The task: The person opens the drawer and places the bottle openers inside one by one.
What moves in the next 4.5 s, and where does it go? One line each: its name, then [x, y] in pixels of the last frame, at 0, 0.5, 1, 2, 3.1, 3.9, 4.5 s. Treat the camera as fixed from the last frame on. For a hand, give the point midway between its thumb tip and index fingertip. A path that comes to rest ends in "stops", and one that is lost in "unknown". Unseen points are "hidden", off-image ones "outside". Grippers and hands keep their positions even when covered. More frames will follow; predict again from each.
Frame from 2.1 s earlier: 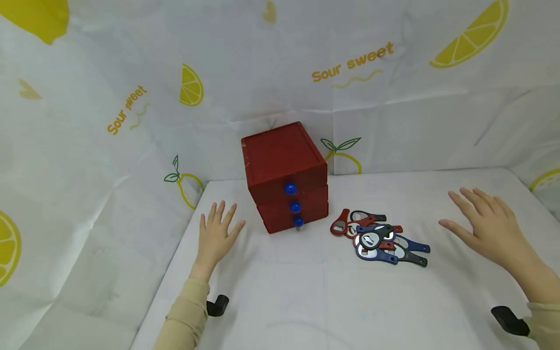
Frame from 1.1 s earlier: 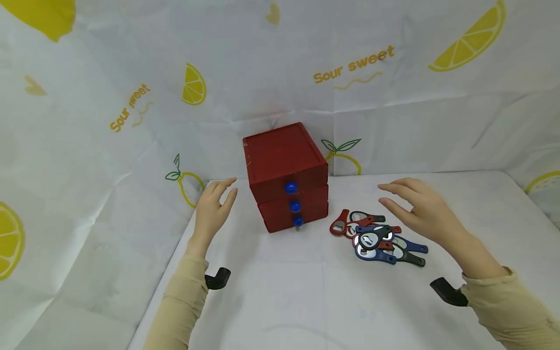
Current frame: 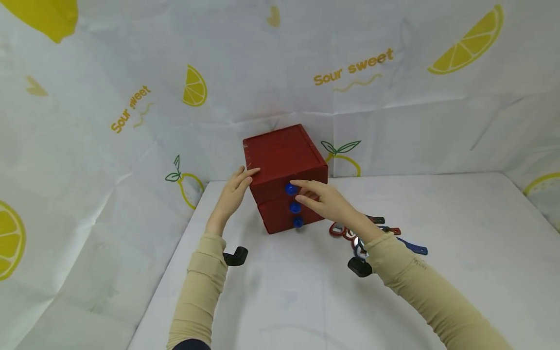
red drawer with blue knob: [290, 186] [289, 185] [289, 186] [296, 204] [302, 216] stops
right hand: [301, 192] [296, 189] [296, 191] [307, 220] [314, 241] [344, 245] [382, 223]

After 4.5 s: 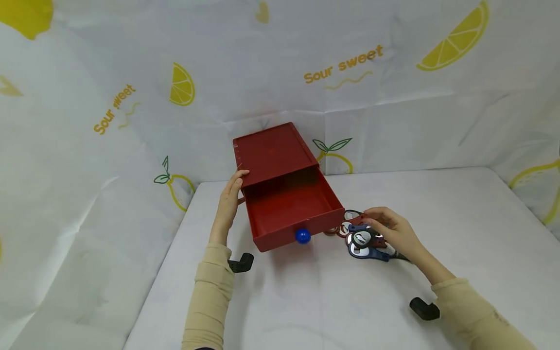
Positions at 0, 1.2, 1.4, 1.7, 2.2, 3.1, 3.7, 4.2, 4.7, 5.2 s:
black bottle opener: [366, 235] [366, 235] [367, 234] [370, 233] [379, 218] [372, 187] [340, 177] [308, 178] [289, 188] [288, 198]
right hand: [374, 220] [385, 232] [387, 233] [391, 233] [401, 222] [398, 194] [366, 182] [331, 179] [310, 187] [305, 196]

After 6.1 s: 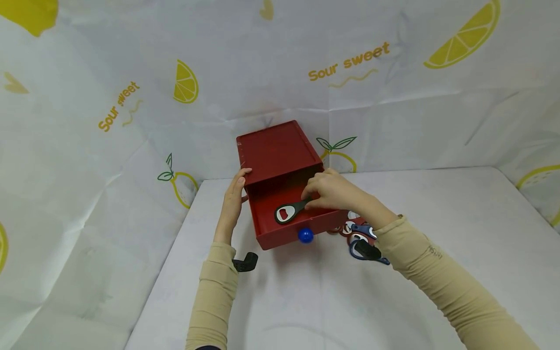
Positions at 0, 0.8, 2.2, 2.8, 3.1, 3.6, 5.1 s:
right hand: [312, 206] [312, 206] [316, 186] [361, 186] [378, 202] [386, 228] [385, 236]

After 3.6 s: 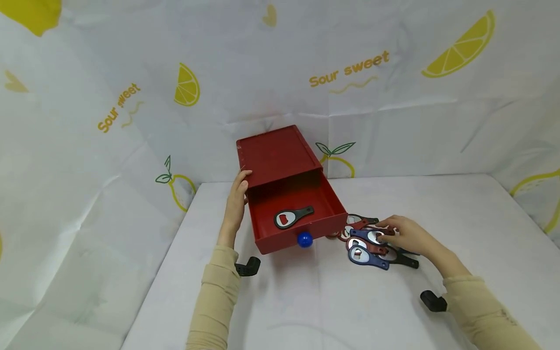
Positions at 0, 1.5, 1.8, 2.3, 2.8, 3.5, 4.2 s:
blue bottle opener: [369, 235] [368, 237] [372, 234] [382, 215] [372, 190] [314, 186] [298, 202]
right hand: [385, 233] [384, 241] [386, 238] [397, 223] [388, 198] [329, 191] [310, 201]

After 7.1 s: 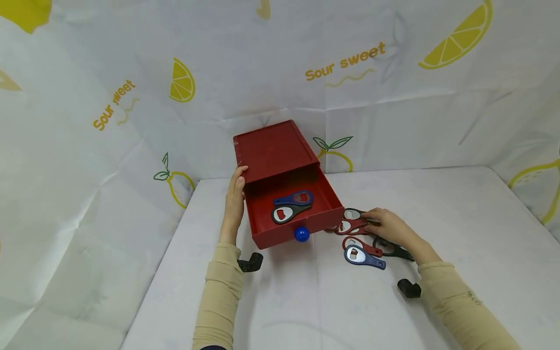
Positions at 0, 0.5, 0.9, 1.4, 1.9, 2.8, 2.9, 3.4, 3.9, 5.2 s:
red bottle opener: [351, 225] [353, 224] [361, 219] [367, 205] [369, 187] [321, 178] [314, 181] [292, 199] [292, 203] [292, 208]
right hand: [371, 222] [371, 226] [379, 219] [392, 208] [397, 193] [347, 183] [339, 184] [311, 195] [310, 199] [313, 201]

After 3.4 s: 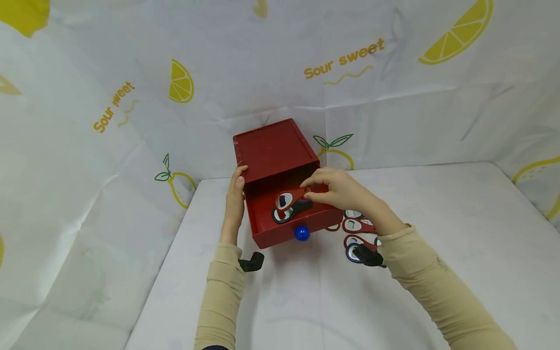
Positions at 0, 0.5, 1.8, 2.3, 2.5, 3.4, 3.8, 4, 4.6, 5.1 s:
red drawer with blue knob: [294, 212] [294, 212] [294, 212] [294, 212] [294, 212] [294, 212] [293, 211] [292, 209] [286, 191] [283, 182]
right hand: [310, 194] [310, 198] [313, 200] [311, 192] [312, 192] [313, 234] [309, 238] [307, 235] [295, 199] [289, 187]

